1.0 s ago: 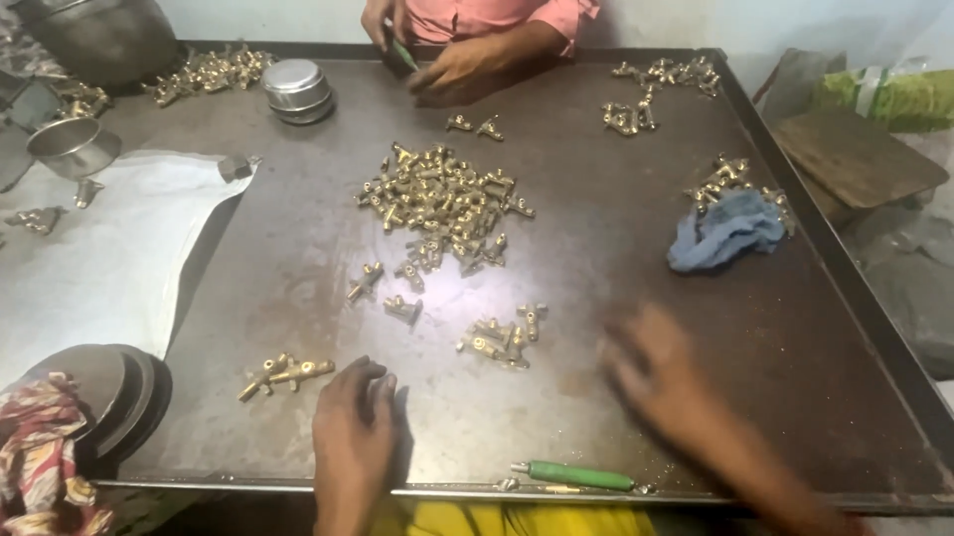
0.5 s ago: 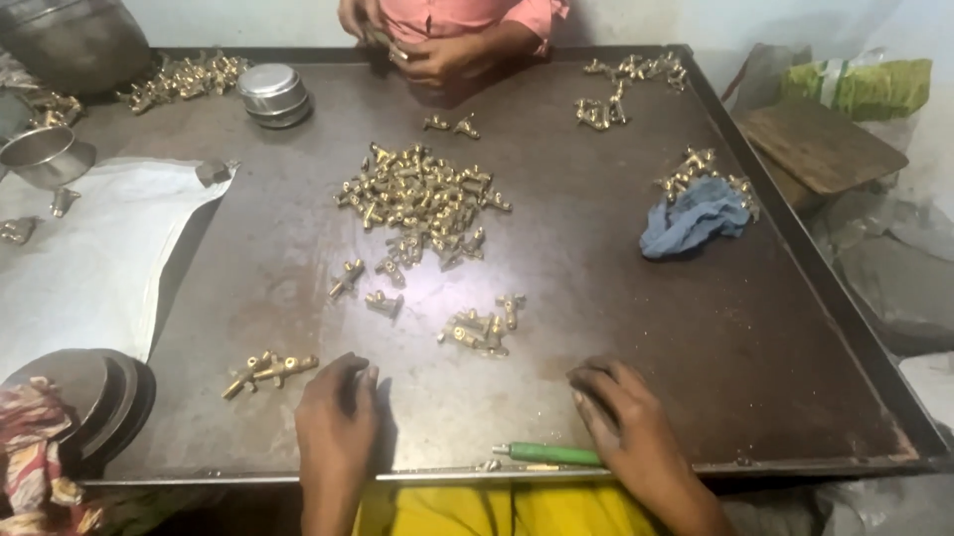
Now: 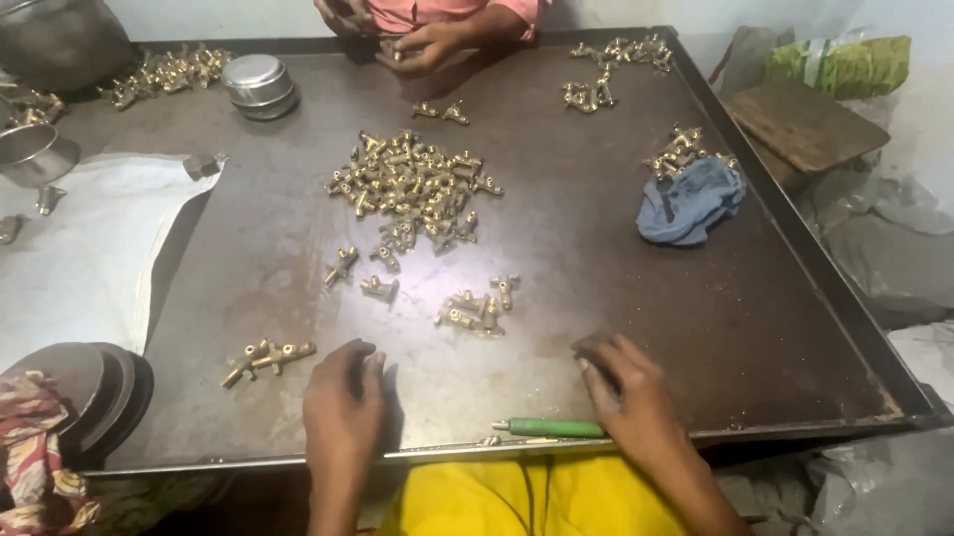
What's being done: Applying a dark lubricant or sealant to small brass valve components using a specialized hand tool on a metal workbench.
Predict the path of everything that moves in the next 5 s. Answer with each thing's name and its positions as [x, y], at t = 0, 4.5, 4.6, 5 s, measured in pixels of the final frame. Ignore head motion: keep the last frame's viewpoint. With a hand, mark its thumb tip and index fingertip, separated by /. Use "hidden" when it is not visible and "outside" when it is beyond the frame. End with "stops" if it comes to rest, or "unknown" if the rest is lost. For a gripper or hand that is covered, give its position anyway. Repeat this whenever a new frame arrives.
round steel grease container: [258, 83] [275, 138] [276, 137] [279, 100]
shallow steel lid: [267, 110] [287, 196] [290, 195] [297, 166]
left hand: [375, 360]/[365, 347] [295, 164]/[233, 128] [296, 164]/[235, 128] [248, 115]/[250, 117]

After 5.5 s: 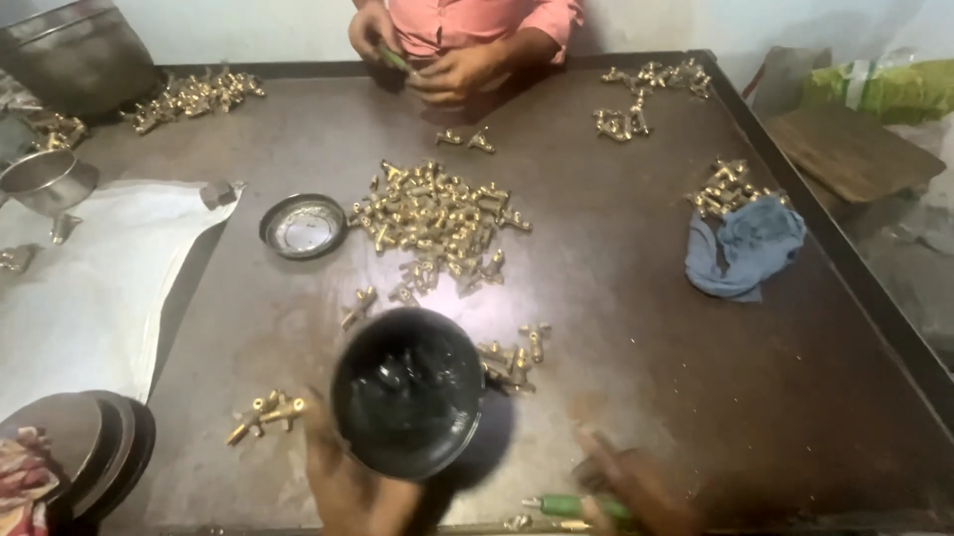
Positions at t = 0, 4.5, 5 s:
round steel grease container: [407, 393] [303, 187] [313, 201]
left hand: [318, 411]/[381, 361] [326, 200]/[277, 147] [336, 213]/[294, 165]

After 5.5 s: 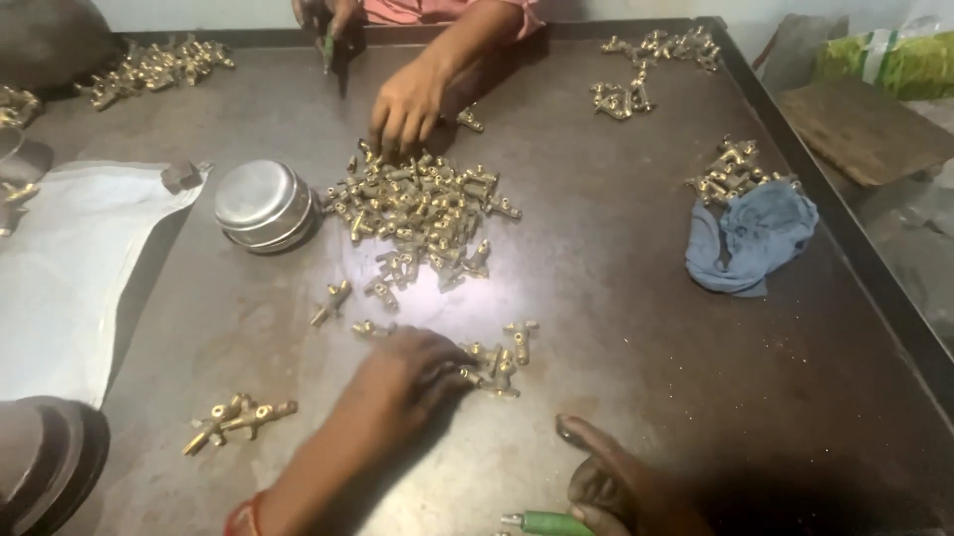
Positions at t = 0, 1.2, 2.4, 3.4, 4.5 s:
green-handled tool: [552, 524] [555, 505] outside outside outside
small brass valve: [471, 375] [467, 452] [498, 531] stops
small brass valve: [373, 331] [373, 331] [498, 498] outside hidden
left hand: [455, 374]/[461, 359] [458, 443]/[450, 446] outside/[491, 517] outside outside

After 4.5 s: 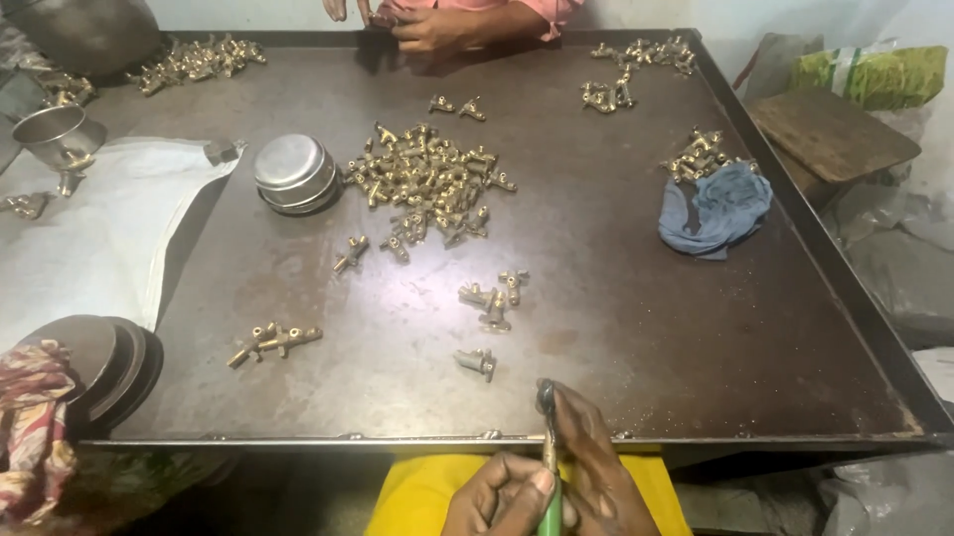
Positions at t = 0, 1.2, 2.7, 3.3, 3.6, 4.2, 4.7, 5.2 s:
green-handled tool: [552, 503] [526, 487] [538, 456] [533, 472] [540, 465] [540, 464] [570, 425] [603, 375]
small brass valve: hidden hidden [489, 407] [415, 374] [443, 391] [489, 427] [255, 319] outside
left hand: [542, 478]/[552, 485] [520, 467]/[524, 456] [490, 415]/[486, 371] [408, 379]/[397, 339] [437, 395]/[428, 357] [485, 425]/[486, 395] [223, 381]/[238, 356] [401, 241]/[390, 240]
right hand: [550, 471]/[551, 406] [564, 442]/[543, 367] [553, 463]/[566, 388] [562, 480]/[548, 413] [564, 473]/[576, 390] [552, 464]/[567, 393] [589, 432]/[600, 365] [611, 390]/[620, 324]

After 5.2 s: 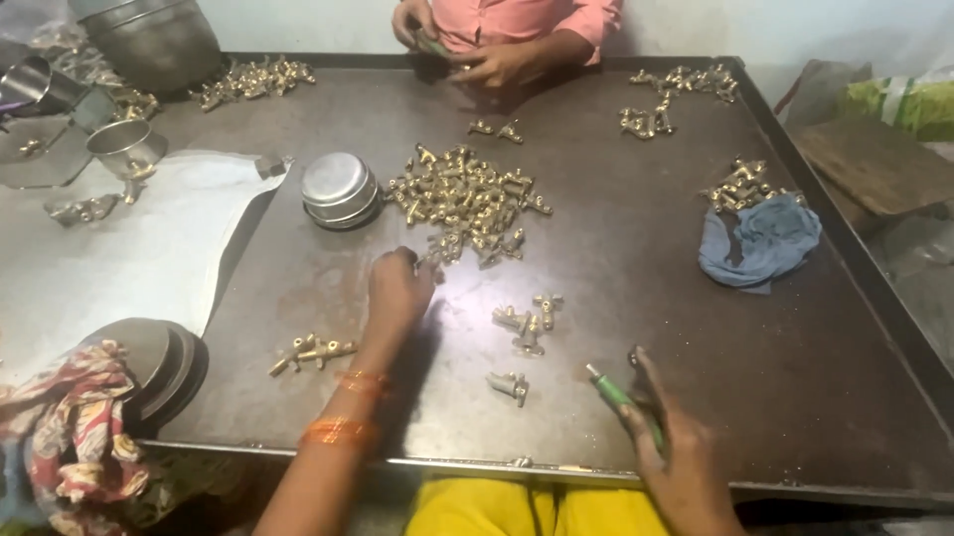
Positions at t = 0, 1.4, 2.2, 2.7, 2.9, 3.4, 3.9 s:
green-handled tool: [623, 405] [546, 463] [551, 529] [559, 535] outside [525, 494] [523, 501]
small brass valve: [429, 266] [471, 423] hidden hidden hidden [484, 472] [463, 437]
left hand: [428, 264]/[417, 263] [473, 415]/[457, 371] [542, 502]/[549, 502] [549, 507]/[561, 515] [552, 511]/[560, 518] [521, 455]/[522, 446] [425, 394]/[458, 383]
right hand: [631, 421]/[641, 355] [537, 480]/[562, 400] [538, 503]/[569, 405] [558, 483]/[566, 405] [542, 482]/[518, 448] [550, 500]/[569, 415] [545, 515]/[569, 434]

